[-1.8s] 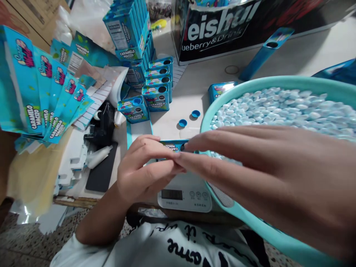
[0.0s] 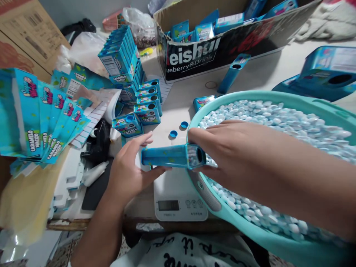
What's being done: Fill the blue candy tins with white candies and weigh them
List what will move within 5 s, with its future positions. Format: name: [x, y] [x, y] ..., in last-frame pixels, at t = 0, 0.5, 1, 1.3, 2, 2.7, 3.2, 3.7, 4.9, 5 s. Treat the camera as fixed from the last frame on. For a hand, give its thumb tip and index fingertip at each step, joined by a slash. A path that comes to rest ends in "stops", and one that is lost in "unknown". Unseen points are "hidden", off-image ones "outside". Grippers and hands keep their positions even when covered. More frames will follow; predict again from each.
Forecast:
blue candy tin: [172, 156] [179, 148] [200, 162] [195, 155] [221, 85] [225, 82] [226, 82] [225, 92] [234, 56] [234, 52]
left hand: [168, 164]/[154, 137] [160, 158]/[155, 156] [160, 167]/[170, 162] [160, 164]/[172, 154] [162, 160]/[164, 139] [166, 162]/[167, 145] [164, 160]/[166, 144] stops
right hand: [199, 159]/[199, 152] [201, 159]/[203, 148] [228, 165]/[219, 162] [210, 162]/[221, 158] [219, 94]/[238, 101] [228, 88]/[239, 94] [228, 92]/[239, 91] [229, 103]/[241, 95] [229, 81]/[248, 69] [229, 81]/[248, 69]

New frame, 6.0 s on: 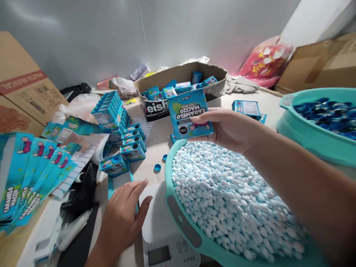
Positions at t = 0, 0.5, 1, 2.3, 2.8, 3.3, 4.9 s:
blue candy tin: [190, 114] [189, 117] [160, 187] [143, 199] stops
left hand: [148, 195]/[148, 181] [148, 195]/[148, 181] [146, 209]/[121, 185] [108, 191]/[119, 177] [106, 186]/[113, 184] [116, 187]/[121, 187] [115, 182]/[122, 187]
right hand: [187, 116]/[176, 116] [185, 118]/[178, 118] [155, 195]/[150, 165] unknown

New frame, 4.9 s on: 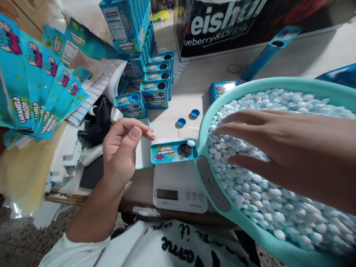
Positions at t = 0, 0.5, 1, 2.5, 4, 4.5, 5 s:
handful of white candies: hidden hidden hidden [184, 147] [193, 143] [193, 146] [192, 149]

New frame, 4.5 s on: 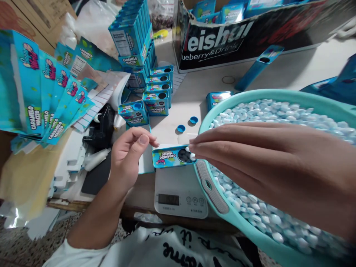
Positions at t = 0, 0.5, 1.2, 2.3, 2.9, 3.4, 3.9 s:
blue candy tin: [174, 156] [174, 156] [174, 156] [174, 156] [177, 156] [127, 128] [135, 119]
left hand: [147, 133]/[154, 140] [147, 134]/[154, 141] [148, 133]/[154, 141] [147, 131]/[152, 139] [193, 177]/[192, 147] [130, 133]/[134, 117] [137, 120]/[141, 105]

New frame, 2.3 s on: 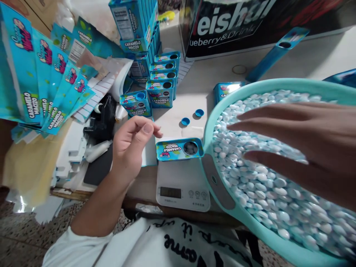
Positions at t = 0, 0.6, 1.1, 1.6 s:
blue candy tin: [179, 149] [183, 150] [129, 119] [138, 110]
left hand: [152, 121]/[157, 130] [199, 172]/[200, 140] [133, 124]/[137, 107] [139, 111]/[144, 95]
right hand: [246, 142]/[226, 124] [225, 149]/[217, 141] [229, 142]/[217, 139] [237, 142]/[219, 140]

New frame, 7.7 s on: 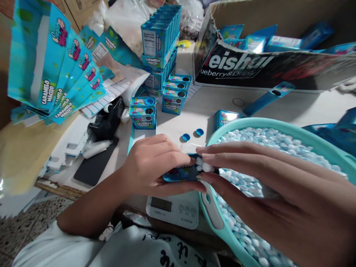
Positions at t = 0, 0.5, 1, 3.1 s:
blue candy tin: [185, 170] [187, 169] [187, 164] [190, 162]
left hand: [203, 187]/[193, 169] [204, 189]/[191, 168] [201, 179]/[189, 169] [193, 151]/[191, 154]
right hand: [211, 166]/[205, 163] [214, 177]/[197, 159] [220, 181]/[188, 159] [234, 156]/[236, 166]

